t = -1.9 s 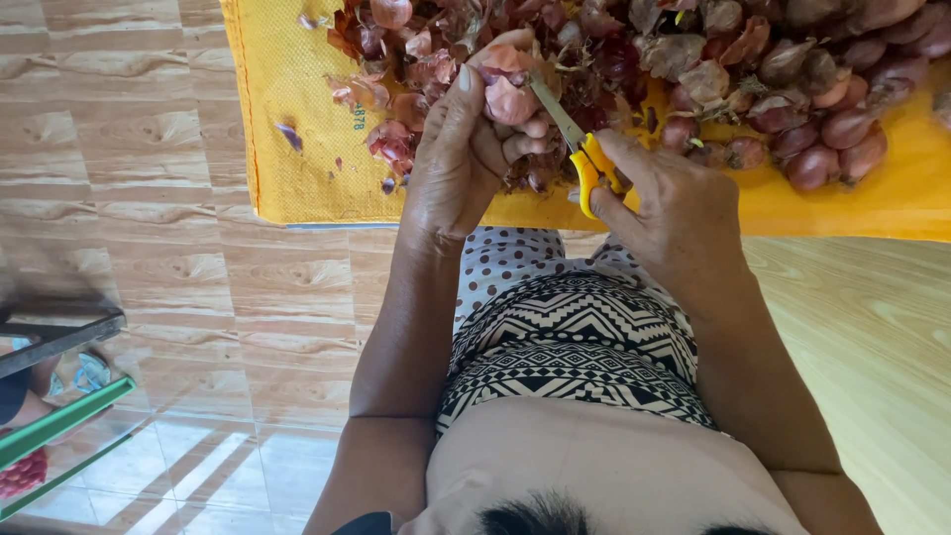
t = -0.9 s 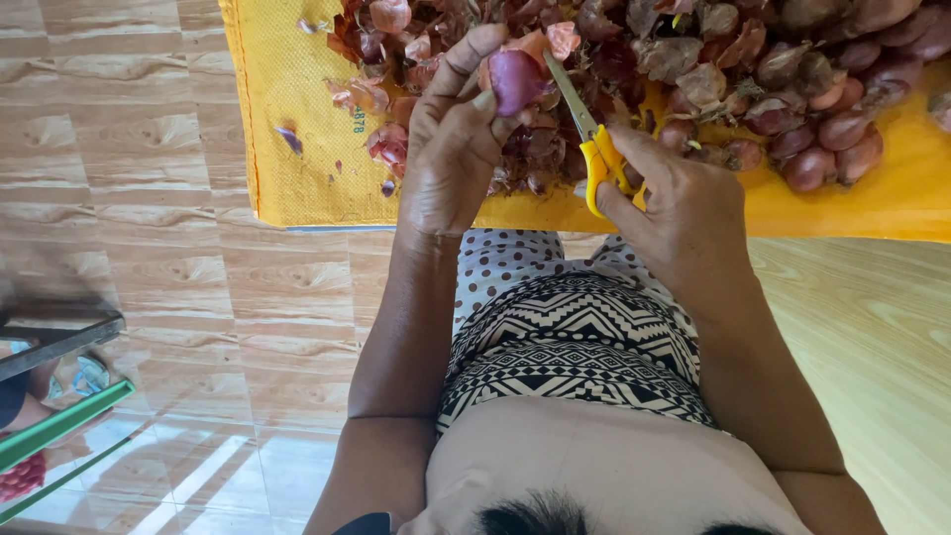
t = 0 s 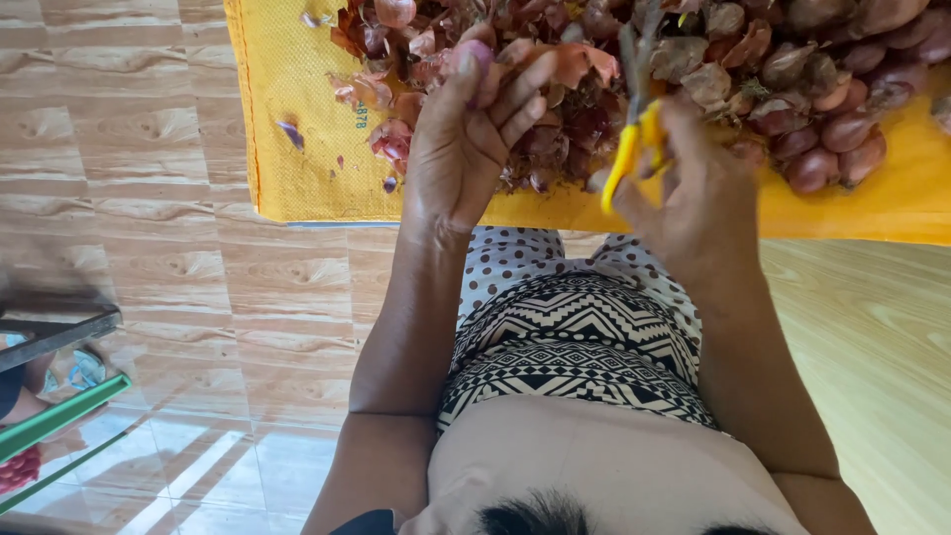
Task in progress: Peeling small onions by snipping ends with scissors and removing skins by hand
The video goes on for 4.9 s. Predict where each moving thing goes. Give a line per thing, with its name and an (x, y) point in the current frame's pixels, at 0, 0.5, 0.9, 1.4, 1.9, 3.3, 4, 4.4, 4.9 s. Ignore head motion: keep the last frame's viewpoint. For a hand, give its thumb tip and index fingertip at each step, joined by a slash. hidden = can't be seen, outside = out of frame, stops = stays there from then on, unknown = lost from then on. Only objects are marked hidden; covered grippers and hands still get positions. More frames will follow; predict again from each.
yellow-handled scissors: (637, 116) (539, 154) (565, 137) (564, 151) (584, 141) (571, 144) stops
small purple onion: (475, 71) (500, 62) (513, 70) stops
left hand: (463, 68)/(488, 31) (481, 78)/(491, 28) (488, 84)/(510, 46) (489, 77)/(512, 51) (474, 75)/(506, 59) (479, 76)/(518, 60) (490, 80)/(507, 27) (493, 92)/(500, 31) (486, 77)/(507, 25)
right hand: (614, 176)/(640, 118) (537, 219)/(558, 140) (563, 201)/(574, 134) (562, 218)/(578, 148) (584, 208)/(576, 156) (579, 205)/(590, 137) (574, 216)/(588, 147) (584, 212)/(586, 148) (579, 205)/(597, 134)

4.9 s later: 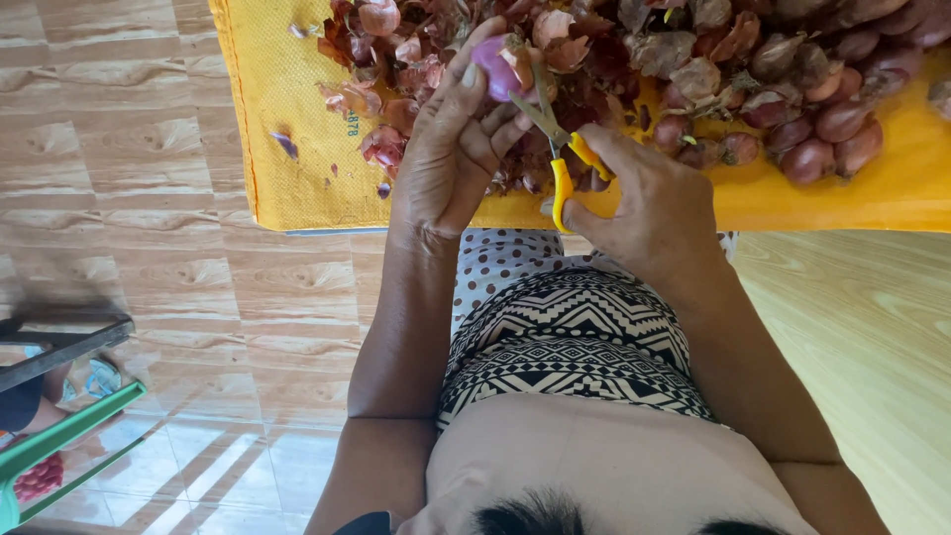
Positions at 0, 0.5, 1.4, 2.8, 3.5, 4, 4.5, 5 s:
yellow-handled scissors: (560, 143) (567, 140) (571, 139) (579, 136) (587, 122) (588, 128) (601, 134) (585, 144)
small purple onion: (501, 68) (502, 78) (511, 90) (509, 75) (513, 68) (498, 90) (485, 121) (487, 114)
left hand: (469, 78)/(491, 24) (466, 79)/(503, 37) (493, 96)/(501, 39) (462, 67)/(509, 33) (473, 84)/(495, 41) (459, 79)/(502, 39) (435, 70)/(516, 82) (443, 58)/(512, 81)
right hand: (571, 202)/(587, 130) (587, 187)/(588, 129) (588, 192)/(592, 130) (583, 194)/(601, 121) (586, 179)/(594, 117) (586, 183)/(604, 113) (585, 188)/(606, 118) (589, 198)/(602, 118)

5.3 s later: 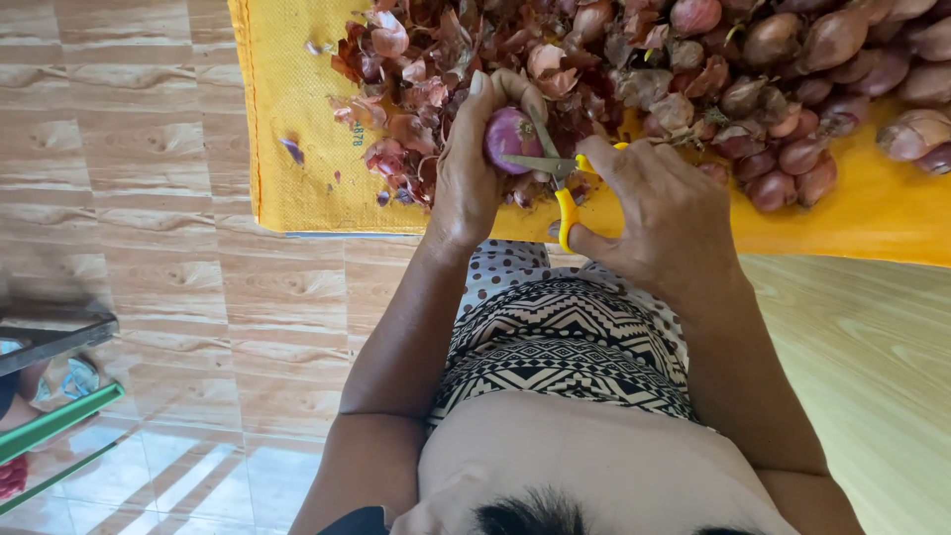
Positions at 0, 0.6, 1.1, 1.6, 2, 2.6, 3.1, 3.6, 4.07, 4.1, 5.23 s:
yellow-handled scissors: (566, 171) (587, 137) (577, 132) (633, 107) (724, 184) (787, 184) (845, 201) (901, 217) (932, 259) (934, 261) (613, 144)
small purple onion: (513, 140) (505, 127) (511, 74) (542, 78) outside hidden hidden hidden hidden hidden hidden
left hand: (475, 81)/(537, 118) (477, 80)/(533, 100) (461, 66)/(522, 58) (500, 70)/(525, 38) outside (893, 31)/outside (763, 121)/(798, 104) (880, 64)/outside outside outside (552, 22)/(608, 62)
right hand: (574, 217)/(586, 143) (594, 200)/(594, 136) (574, 184)/(600, 114) (604, 155)/(639, 100) (700, 244)/(733, 177) (736, 227)/(791, 177) (677, 196)/(724, 137) (846, 251)/(893, 220) (876, 287)/(930, 264) (878, 288)/(930, 264) (608, 222)/(638, 127)

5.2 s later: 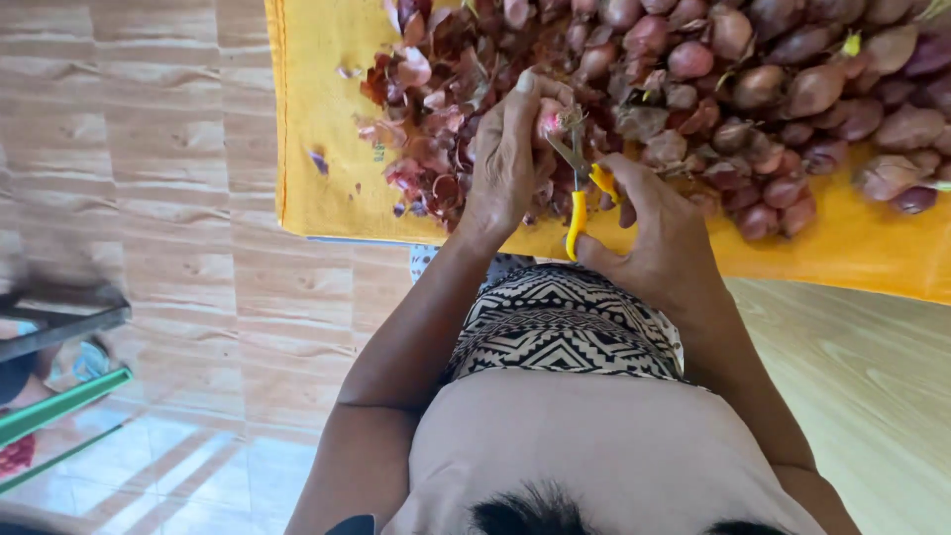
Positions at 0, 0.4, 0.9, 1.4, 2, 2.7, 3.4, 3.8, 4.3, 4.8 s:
yellow-handled scissors: (582, 174) (526, 164) (522, 165) (530, 159) (541, 134) (525, 140) (541, 145) (522, 162) (526, 151) (553, 133)
small pinkish-orange onion: (550, 117) (483, 130) (479, 133) (481, 136) (454, 114) (465, 123) (481, 88) (464, 99) (459, 108) (467, 103)
left hand: (520, 81)/(571, 109) (446, 89)/(495, 124) (449, 91)/(497, 131) (456, 89)/(484, 144) (419, 89)/(470, 104) (427, 89)/(483, 113) (455, 106)/(465, 59) (438, 111)/(439, 84) (433, 119)/(430, 91) (446, 114)/(447, 68)
right hand: (581, 242)/(602, 160) (534, 224)/(541, 147) (532, 222)/(537, 147) (548, 197)/(545, 147) (530, 193)/(525, 142) (540, 172)/(534, 124) (544, 197)/(549, 137) (532, 207)/(541, 145) (541, 187)/(544, 133) (538, 180)/(544, 124)

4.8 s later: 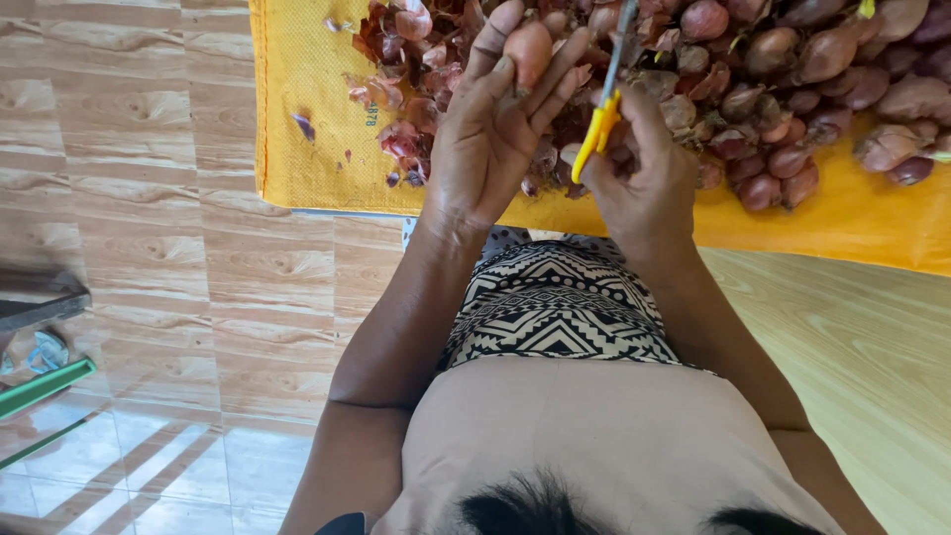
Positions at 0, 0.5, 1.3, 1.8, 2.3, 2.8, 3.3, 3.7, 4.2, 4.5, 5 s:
yellow-handled scissors: (608, 101) (632, 96) (566, 131) (558, 122) (573, 122) (567, 121) (569, 121) (596, 104) (676, 50) (640, 19) (583, 52)
small pinkish-orange onion: (528, 53) (533, 71) (512, 62) (515, 74) (526, 73) (536, 79) (537, 82) (518, 79) (564, 80) (560, 84) (536, 108)
left hand: (502, 64)/(511, 9) (507, 72)/(545, 33) (480, 54)/(502, 34) (506, 63)/(514, 36) (525, 80)/(517, 43) (550, 93)/(529, 51) (551, 98)/(530, 53) (492, 71)/(526, 35) (551, 114)/(549, 42) (497, 120)/(519, 76) (521, 156)/(511, 133)
right hand: (582, 153)/(602, 90) (618, 156)/(642, 79) (560, 199)/(574, 133) (555, 189)/(567, 120) (556, 192)/(558, 130) (553, 182)/(553, 121) (556, 185)/(548, 136) (568, 165)/(570, 116) (576, 117)/(634, 26) (574, 103)/(592, 20) (529, 123)/(557, 52)

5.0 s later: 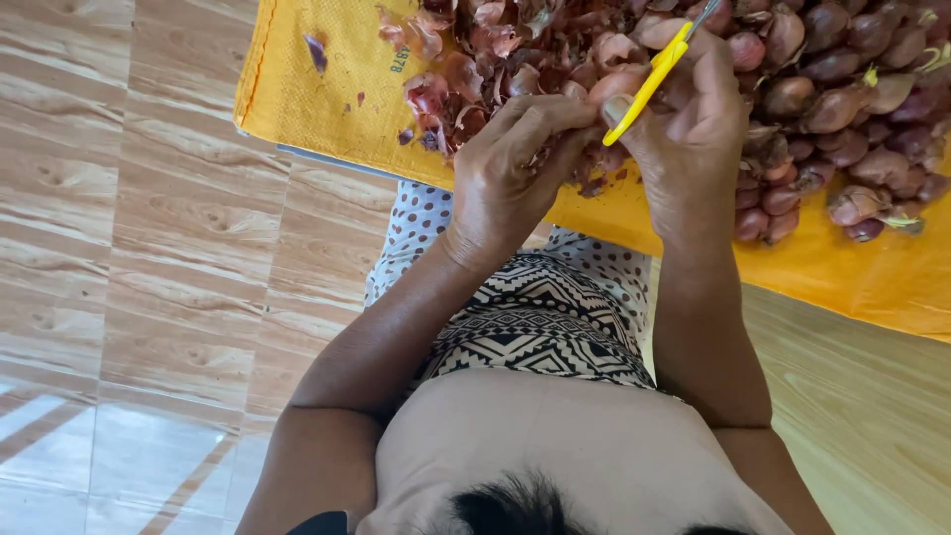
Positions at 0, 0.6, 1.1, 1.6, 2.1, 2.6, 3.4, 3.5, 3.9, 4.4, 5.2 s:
yellow-handled scissors: (682, 39) (718, 115) (718, 104) (701, 132) (759, 173) outside outside outside outside outside outside
small pinkish-orange onion: (617, 89) (632, 178) (629, 123) (609, 130) (584, 117) (589, 89) hidden hidden hidden hidden hidden
left hand: (586, 138)/(589, 110) (543, 20)/outside (603, 143)/(604, 97) (578, 98)/(624, 88) (551, 75)/(613, 65) (590, 17)/(588, 75) outside outside outside outside outside
right hand: (605, 104)/(651, 34) (656, 186)/(657, 110) (651, 141)/(670, 94) (625, 161)/(656, 120) (672, 184)/(721, 140) (909, 222)/outside outside outside outside outside outside

